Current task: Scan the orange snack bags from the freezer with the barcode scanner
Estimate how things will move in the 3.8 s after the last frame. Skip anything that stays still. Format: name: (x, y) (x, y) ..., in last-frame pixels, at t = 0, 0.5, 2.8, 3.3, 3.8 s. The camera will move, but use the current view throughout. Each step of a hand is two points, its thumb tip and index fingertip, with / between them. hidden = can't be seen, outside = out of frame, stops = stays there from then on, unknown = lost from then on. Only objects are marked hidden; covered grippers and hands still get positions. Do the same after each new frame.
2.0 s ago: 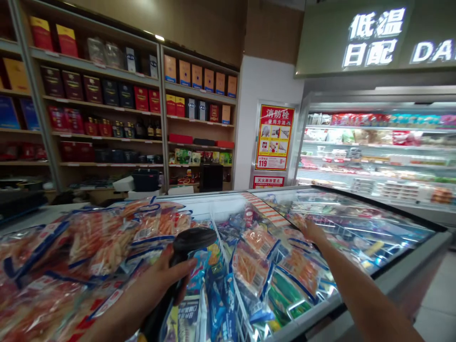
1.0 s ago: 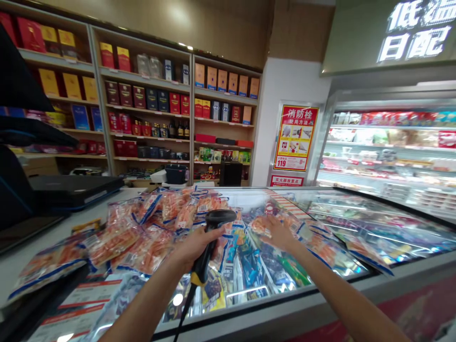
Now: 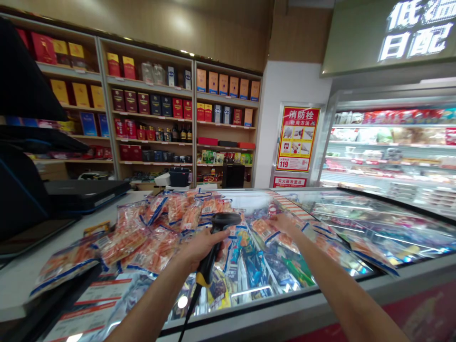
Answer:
orange snack bag with blue edges: (264, 229) (267, 203) hidden hidden hidden
orange snack bag with blue edges: (289, 237) (289, 237) (286, 232) (268, 208) hidden
right hand: (272, 217)/(273, 219) (276, 203)/(275, 201) (287, 235)/(296, 239) (273, 210)/(274, 212) unknown

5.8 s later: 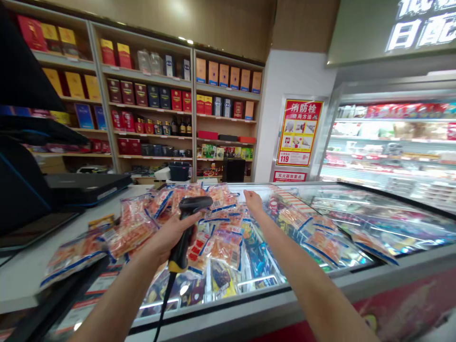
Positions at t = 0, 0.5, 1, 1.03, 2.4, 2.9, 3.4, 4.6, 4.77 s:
black and yellow barcode scanner: (187, 226) (241, 233) (249, 227) (249, 227) (221, 224) (249, 233) (247, 235) (216, 225) (215, 223)
orange snack bag with blue edges: (294, 218) (297, 214) (289, 200) (289, 199) (232, 206) hidden hidden hidden hidden
orange snack bag with blue edges: (324, 245) (324, 245) (324, 245) (324, 245) (324, 245) (325, 242) (309, 237) (247, 212) (245, 214)
left hand: (203, 214)/(197, 226) (256, 223)/(247, 233) (263, 219)/(254, 226) (263, 219)/(254, 226) (234, 212)/(227, 227) (265, 224)/(256, 235) (263, 227)/(254, 237) (230, 215)/(223, 230) (230, 213)/(224, 226)
right hand: (246, 191)/(245, 195) (300, 212)/(306, 211) (292, 203)/(293, 204) (291, 203)/(292, 203) (242, 199)/(239, 199) (314, 226)/(317, 223) (309, 224)/(314, 219) (255, 200)/(257, 192) (249, 204)/(250, 195)

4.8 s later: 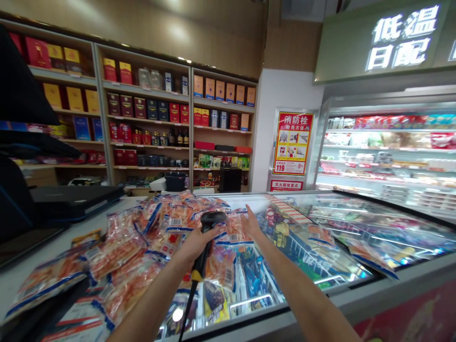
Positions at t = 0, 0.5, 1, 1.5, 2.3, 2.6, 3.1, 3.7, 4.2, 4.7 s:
black and yellow barcode scanner: (205, 238) (225, 235) (233, 239) (222, 244) (213, 247) (208, 243) (239, 252) (257, 248) (237, 251) (230, 252)
orange snack bag with blue edges: (237, 228) (247, 234) (247, 234) (247, 234) (247, 234) hidden hidden hidden hidden hidden
orange snack bag with blue edges: (320, 234) (320, 234) (307, 231) (262, 208) (251, 211) (235, 220) hidden hidden hidden hidden
orange snack bag with blue edges: (369, 256) (369, 256) (369, 256) (369, 256) (369, 256) (369, 256) (369, 256) (351, 248) (287, 241) (277, 213)
left hand: (221, 227)/(215, 241) (238, 225)/(233, 237) (247, 229)/(241, 242) (236, 230)/(230, 240) (230, 233)/(221, 246) (226, 231)/(218, 244) (255, 240)/(247, 253) (272, 241)/(265, 252) (254, 240)/(245, 250) (247, 241)/(239, 255)
right hand: (243, 216)/(245, 206) (297, 218)/(299, 214) (307, 229)/(311, 232) (263, 216)/(264, 211) (254, 218)/(257, 213) (241, 223)/(243, 216) (294, 226)/(300, 219) (332, 242)/(339, 237) (288, 232)/(295, 239) (284, 210)/(283, 216)

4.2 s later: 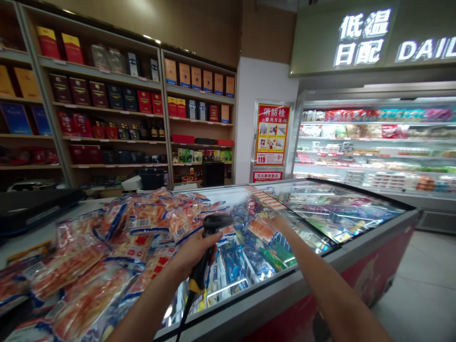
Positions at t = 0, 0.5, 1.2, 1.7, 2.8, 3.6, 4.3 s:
black and yellow barcode scanner: (207, 245) (199, 248) (199, 242) (187, 239) (217, 216) (217, 218) (163, 225)
orange snack bag with blue edges: (262, 228) (251, 204) (235, 216) (245, 215) hidden hidden hidden
left hand: (224, 233)/(216, 243) (217, 234)/(209, 249) (214, 228)/(209, 239) (202, 228)/(197, 242) (213, 211)/(215, 206) (211, 239)/(208, 220) (160, 219)/(178, 220)
right hand: (263, 220)/(270, 225) (258, 200)/(258, 205) (240, 207)/(241, 209) (258, 205)/(257, 208) (215, 220)/(211, 214) (210, 222)/(209, 217) (207, 222)/(214, 205)

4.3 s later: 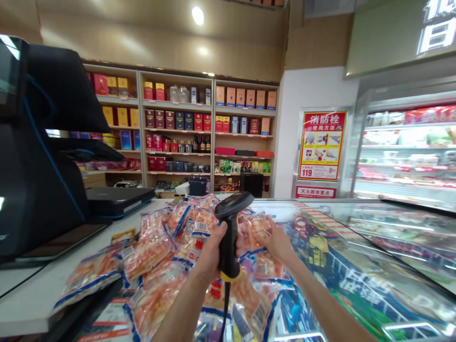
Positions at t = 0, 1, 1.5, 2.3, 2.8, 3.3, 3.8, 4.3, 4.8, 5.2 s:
black and yellow barcode scanner: (229, 231) (274, 245) (265, 247) (258, 228) (252, 227) (253, 231) (259, 238) (251, 231) stops
orange snack bag with blue edges: (256, 233) (301, 214) (301, 221) (348, 238) (346, 238) (346, 238) (346, 238) hidden hidden hidden
orange snack bag with blue edges: hidden hidden (287, 232) (287, 232) (284, 227) (299, 215) (307, 214) (313, 225) (325, 229) (325, 229)
orange snack bag with blue edges: (269, 266) (269, 266) (269, 266) (269, 266) (269, 266) (269, 266) (269, 266) (269, 266) (269, 266) (278, 260)
left hand: (227, 224)/(242, 229) (278, 241)/(284, 254) (265, 239)/(274, 256) (262, 222)/(267, 232) (253, 220)/(258, 231) (254, 222)/(260, 236) (263, 228)/(265, 245) (255, 223)/(257, 237) stops
right hand: (261, 236)/(268, 218) (300, 223)/(301, 217) (301, 228)/(306, 217) (350, 236)/(357, 236) (286, 230)/(290, 242) (299, 218)/(301, 218) (309, 216)/(311, 217) (320, 222)/(328, 218) (294, 234)/(301, 242) (282, 247)/(280, 241)

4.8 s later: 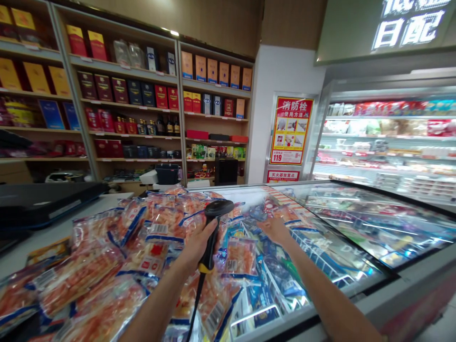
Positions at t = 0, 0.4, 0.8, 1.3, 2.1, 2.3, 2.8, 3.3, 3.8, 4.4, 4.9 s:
black and yellow barcode scanner: (212, 230) (212, 229) (215, 233) (216, 233) (196, 237) (191, 241) (171, 245) (160, 254) (195, 259) (208, 259) (202, 242)
orange snack bag with blue edges: (241, 257) (243, 250) (259, 204) (265, 204) (273, 214) (277, 219) (306, 221) stops
orange snack bag with blue edges: hidden hidden hidden hidden hidden hidden (203, 240) (196, 243) (263, 212) (268, 209) (281, 216)
left hand: (217, 221)/(219, 234) (216, 220)/(219, 236) (219, 222)/(222, 237) (219, 223)/(222, 237) (203, 225)/(205, 239) (197, 229)/(200, 244) (174, 234)/(181, 248) (167, 241)/(172, 257) (202, 244)/(204, 263) (215, 247)/(214, 262) (212, 229)/(213, 246)
right hand: (259, 222)/(265, 228) (248, 236)/(247, 230) (267, 198)/(272, 191) (272, 199)/(277, 193) (273, 208)/(276, 200) (269, 228)/(268, 218) (283, 225)/(281, 211) (205, 228)/(208, 239) (267, 208)/(266, 208) (272, 207)/(272, 207) (271, 215)/(271, 207)

